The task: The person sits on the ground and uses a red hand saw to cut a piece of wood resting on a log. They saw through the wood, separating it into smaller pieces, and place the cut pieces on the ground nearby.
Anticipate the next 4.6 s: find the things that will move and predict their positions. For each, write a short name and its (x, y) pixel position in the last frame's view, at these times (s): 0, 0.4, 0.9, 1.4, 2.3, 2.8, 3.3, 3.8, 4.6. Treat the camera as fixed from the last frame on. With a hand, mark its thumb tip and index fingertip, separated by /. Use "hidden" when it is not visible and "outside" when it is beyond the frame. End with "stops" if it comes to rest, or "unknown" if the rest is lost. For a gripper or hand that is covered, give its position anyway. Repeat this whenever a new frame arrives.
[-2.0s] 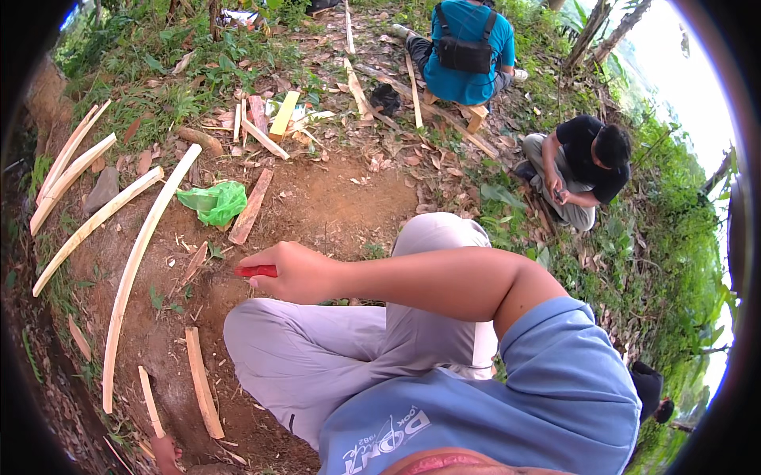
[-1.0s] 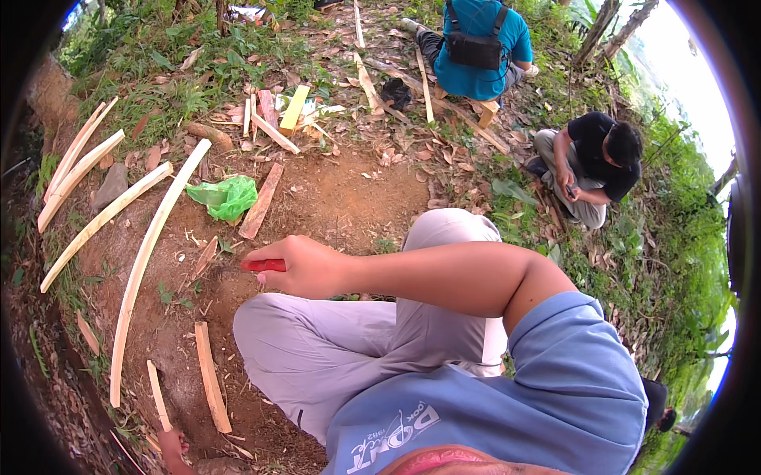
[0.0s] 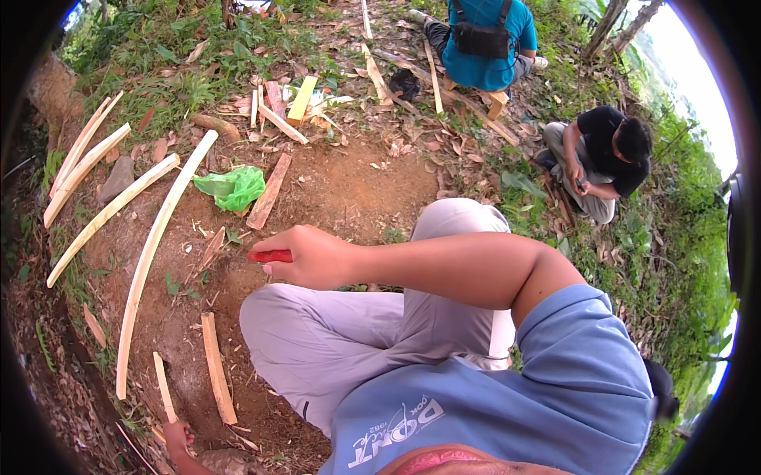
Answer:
red-handled hand saw: (256, 256) (256, 266) (254, 276) (255, 272) (264, 244) (279, 236) (282, 227) (290, 225) (271, 223)
right hand: (270, 272)/(256, 254) (272, 283)/(258, 262) (277, 299)/(259, 275) (274, 292)/(260, 269) (274, 230)/(261, 222) (282, 229)/(273, 222) (290, 215)/(287, 200) (297, 216)/(295, 197) (293, 221)/(284, 198)

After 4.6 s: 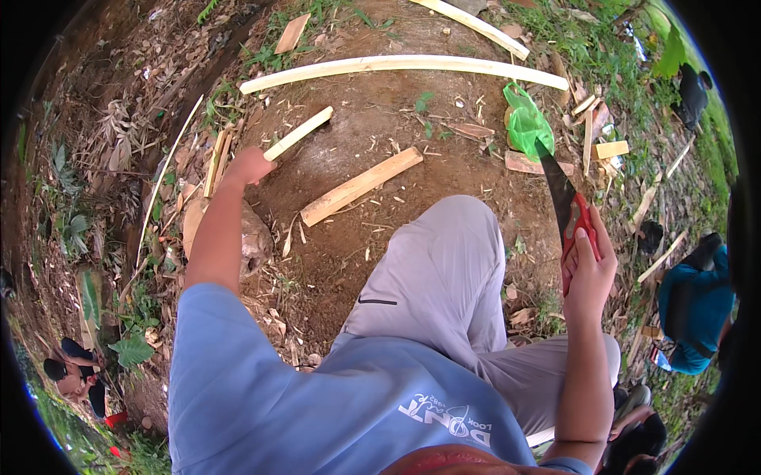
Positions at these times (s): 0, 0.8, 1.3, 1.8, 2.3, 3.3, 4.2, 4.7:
red-handled hand saw: (566, 204) (558, 200) (549, 200) (547, 199) (531, 187) (536, 201) stops
left hand: (271, 166)/(260, 173) (274, 165)/(259, 166) (279, 163)/(259, 162) (277, 163)/(259, 161) (277, 156)/(273, 158) unknown
right hand: (582, 230)/(588, 208) (574, 233)/(580, 204) (570, 233)/(575, 201) (567, 233)/(572, 203) (551, 239)/(557, 202) (527, 241)/(535, 195) (524, 239)/(527, 199) (525, 235)/(529, 196)

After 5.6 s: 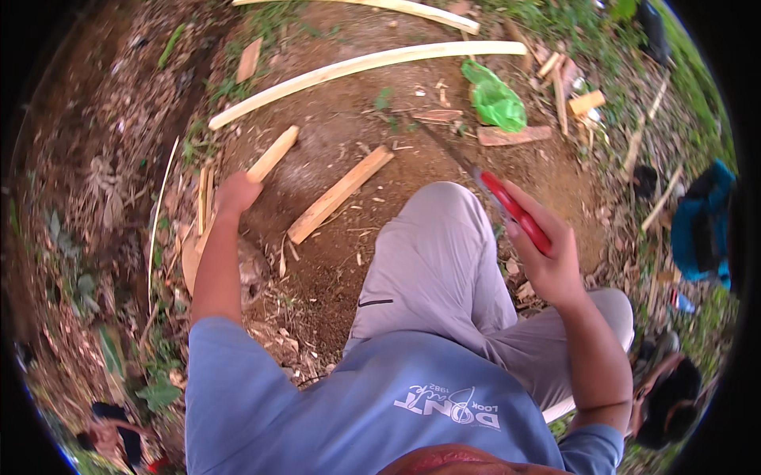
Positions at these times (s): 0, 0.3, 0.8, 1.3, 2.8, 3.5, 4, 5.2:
red-handled hand saw: (478, 176) (415, 197) (302, 188) (291, 187) (294, 181) (276, 174) (287, 177) (237, 162)
short wooden slat with bark on one side: (250, 178) (248, 193) (250, 196) stops
left hand: (257, 187)/(248, 185) (254, 199)/(248, 193) (257, 196)/(252, 193) (256, 199)/(251, 196) (259, 200)/(253, 199) (258, 200)/(250, 201) (256, 198)/(251, 198) (255, 195)/(255, 196)
right hand: (511, 230)/(510, 186) (475, 256)/(468, 204) (346, 204)/(338, 178) (324, 190)/(318, 175) (330, 179)/(321, 168) (300, 172)/(297, 161) (315, 174)/(312, 165) (256, 155)/(253, 147)

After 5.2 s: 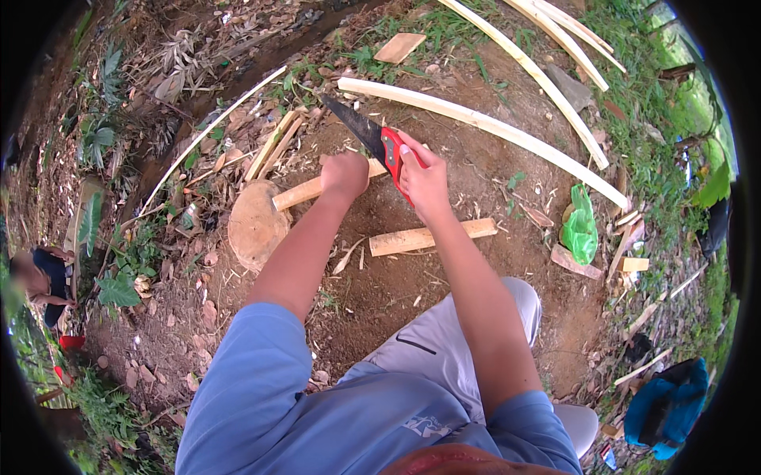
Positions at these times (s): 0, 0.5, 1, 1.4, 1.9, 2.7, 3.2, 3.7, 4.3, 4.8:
red-handled hand saw: (378, 140) (378, 141) (388, 158) (464, 249) (419, 162) (370, 136) (408, 191) (506, 264) (371, 132) (373, 144)
right hand: (404, 150)/(400, 139) (398, 152)/(394, 145) (405, 182)/(405, 166) (507, 281)/(499, 258) (449, 183)/(445, 165) (392, 141)/(388, 133) (440, 221)/(436, 205) (559, 323)/(554, 288) (390, 136)/(390, 124) (393, 147)/(389, 141)

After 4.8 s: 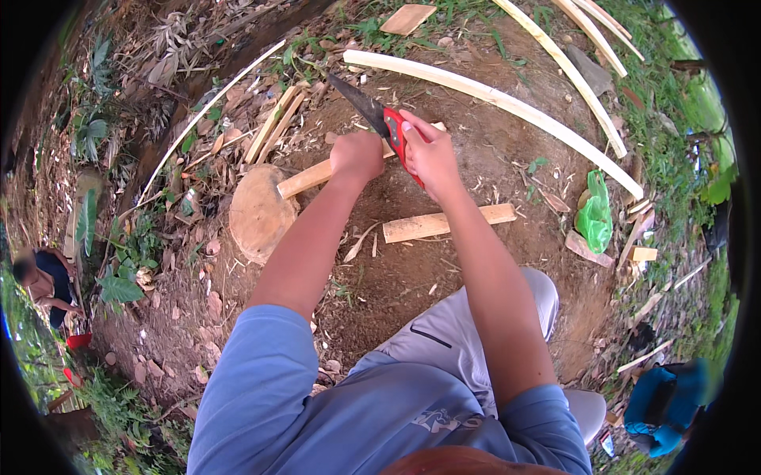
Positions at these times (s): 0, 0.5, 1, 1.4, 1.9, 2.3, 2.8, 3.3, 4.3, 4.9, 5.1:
red-handled hand saw: (382, 121) (424, 180) (569, 313) (565, 267) (399, 122) (380, 115) (386, 128) (401, 152) (560, 267) (405, 115) (378, 103)
right hand: (404, 125)/(400, 117) (460, 211)/(455, 191) (607, 404)/(609, 359) (579, 338)/(602, 287) (426, 146)/(426, 128) (404, 127)/(401, 116) (409, 150)/(406, 136) (431, 182)/(428, 164) (592, 336)/(596, 296) (430, 134)/(427, 121) (403, 111)/(399, 102)

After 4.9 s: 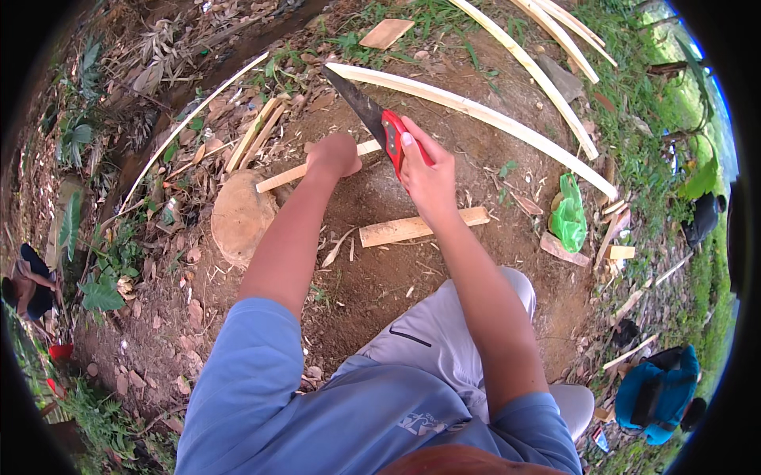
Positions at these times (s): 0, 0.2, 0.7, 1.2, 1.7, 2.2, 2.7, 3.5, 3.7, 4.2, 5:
red-handled hand saw: (377, 123) (352, 113) (354, 118) (375, 152) (377, 158) (432, 238) (568, 333) (401, 147) (361, 121) (364, 138) (522, 272)
short wooden slat with bark on one side: (337, 159) (336, 159) (336, 158) (336, 159) (335, 159) (335, 155) (337, 151) (334, 152) (333, 153) (333, 153) (311, 167)
left hand: (346, 161)/(343, 160) (346, 160)/(340, 158) (349, 162)/(343, 158) (344, 166)/(341, 163) (344, 166)/(343, 165) (344, 166)/(334, 170) (346, 157)/(328, 150) (335, 157)/(332, 151) (339, 157)/(335, 153) (340, 160)/(333, 156) (329, 173)/(325, 165)
right hand: (401, 140)/(398, 129) (375, 120)/(372, 112) (378, 132)/(373, 124) (404, 174)/(399, 155) (405, 188)/(402, 172) (471, 281)/(466, 257) (580, 403)/(591, 369) (431, 186)/(432, 165) (384, 137)/(383, 126) (390, 162)/(387, 148) (568, 329)/(562, 297)

